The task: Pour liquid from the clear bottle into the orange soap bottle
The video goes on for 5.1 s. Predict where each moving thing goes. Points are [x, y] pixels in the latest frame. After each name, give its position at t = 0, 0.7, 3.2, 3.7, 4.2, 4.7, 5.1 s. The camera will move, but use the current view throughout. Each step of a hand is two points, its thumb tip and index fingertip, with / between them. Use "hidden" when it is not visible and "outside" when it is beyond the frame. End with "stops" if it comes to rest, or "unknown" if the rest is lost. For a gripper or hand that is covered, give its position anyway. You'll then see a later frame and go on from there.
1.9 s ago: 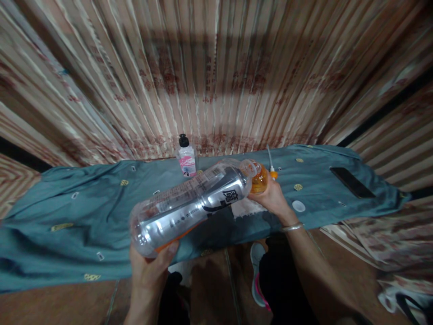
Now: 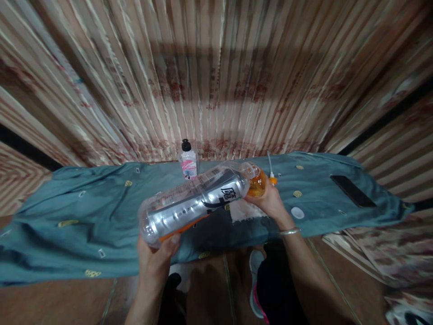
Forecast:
left hand: [179, 229]/[168, 216] [182, 225]/[167, 201] [177, 224]/[167, 203] [177, 223]/[166, 201] [176, 223]/[169, 207] [175, 225]/[167, 206] [172, 225]/[165, 214]

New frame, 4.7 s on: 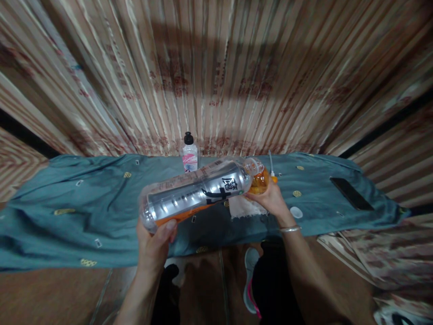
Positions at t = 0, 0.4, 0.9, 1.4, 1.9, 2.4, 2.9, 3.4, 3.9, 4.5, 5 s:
left hand: [176, 217]/[167, 198] [173, 217]/[165, 206] [171, 218]/[164, 205] [172, 217]/[163, 209] [170, 218]/[163, 210] [169, 218]/[162, 206] [171, 217]/[158, 199] [171, 217]/[160, 201] [169, 217]/[159, 201] stops

